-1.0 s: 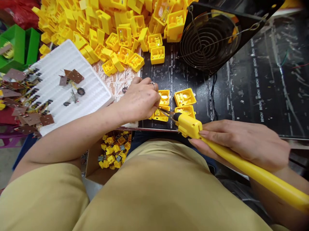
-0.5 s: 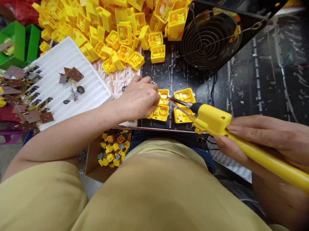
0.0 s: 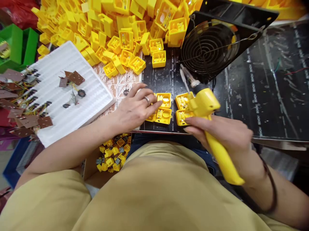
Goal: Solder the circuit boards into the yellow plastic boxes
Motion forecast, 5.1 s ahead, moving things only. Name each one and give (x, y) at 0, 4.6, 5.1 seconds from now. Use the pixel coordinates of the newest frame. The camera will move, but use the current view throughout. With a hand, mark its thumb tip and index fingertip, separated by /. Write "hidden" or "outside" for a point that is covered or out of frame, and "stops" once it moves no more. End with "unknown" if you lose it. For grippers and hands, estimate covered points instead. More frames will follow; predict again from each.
yellow soldering gun: (207, 108) (210, 90) (185, 92)
yellow plastic box: (164, 100) (153, 102) hidden
yellow plastic box: (151, 117) (141, 120) hidden
yellow plastic box: (184, 101) (184, 101) (176, 102)
yellow plastic box: (184, 117) (184, 117) (172, 117)
left hand: (154, 108)/(159, 105) (148, 126)/(151, 108) (130, 133)/(131, 132)
right hand: (183, 127)/(185, 120) (187, 130)/(190, 109) (169, 123)/(170, 104)

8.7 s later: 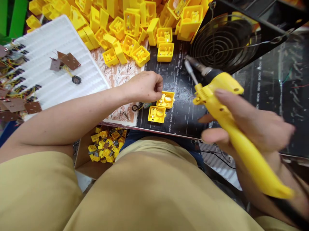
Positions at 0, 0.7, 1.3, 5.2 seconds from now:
yellow soldering gun: hidden (185, 78) (185, 74) (202, 91)
yellow plastic box: (166, 99) (172, 95) (169, 95) (159, 103)
circuit board with wired buzzer: (146, 105) (151, 100) (147, 94) (147, 99)
left hand: (156, 96)/(156, 93) (145, 97)/(155, 91) (151, 98)/(152, 98) (87, 66)/(77, 53)

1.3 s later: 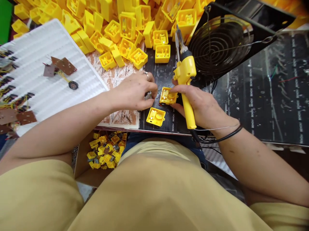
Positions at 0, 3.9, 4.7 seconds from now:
yellow soldering gun: (185, 74) (203, 89) (184, 98)
yellow plastic box: (168, 96) (162, 103) (162, 103)
circuit board with wired buzzer: (67, 66) (63, 67) (123, 58)
left hand: (152, 99)/(152, 100) (84, 70)/(72, 58) (118, 47)/(121, 45)
right hand: (173, 103)/(169, 92) (187, 109)/(184, 100) (162, 123)/(166, 113)

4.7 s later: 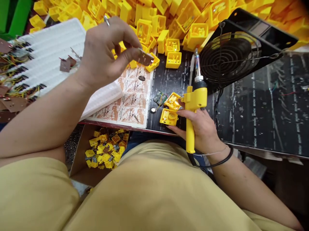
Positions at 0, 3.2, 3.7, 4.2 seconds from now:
yellow soldering gun: (195, 101) (217, 108) (207, 105) hidden
circuit board with wired buzzer: (144, 58) (150, 119) (150, 122) hidden
left hand: (140, 48)/(142, 46) (136, 114)/(133, 112) (156, 114)/(155, 116) (152, 116)/(151, 118)
right hand: (170, 124)/(176, 115) (190, 125)/(193, 121) (176, 128)/(180, 121) unknown

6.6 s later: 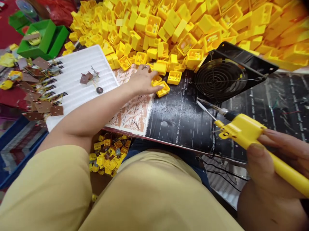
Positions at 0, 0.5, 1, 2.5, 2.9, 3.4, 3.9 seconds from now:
yellow soldering gun: hidden (210, 106) (198, 115) (191, 113) (208, 115) (210, 118) (194, 115)
circuit board with wired buzzer: (95, 72) (95, 72) (95, 72) (95, 72) (95, 72) (94, 58) (132, 121)
yellow plastic box: hidden (156, 110) (160, 122) (152, 123) stops
yellow plastic box: (163, 89) (178, 113) (180, 128) (174, 125) (178, 125) stops
yellow plastic box: hidden hidden (133, 111) (134, 113) (149, 122) stops
left hand: (160, 90)/(158, 76) (158, 120)/(160, 110) (155, 128)/(166, 125) (134, 120)/(135, 109) (129, 98)/(126, 90) (94, 56)/(90, 64) (123, 121)/(129, 124)

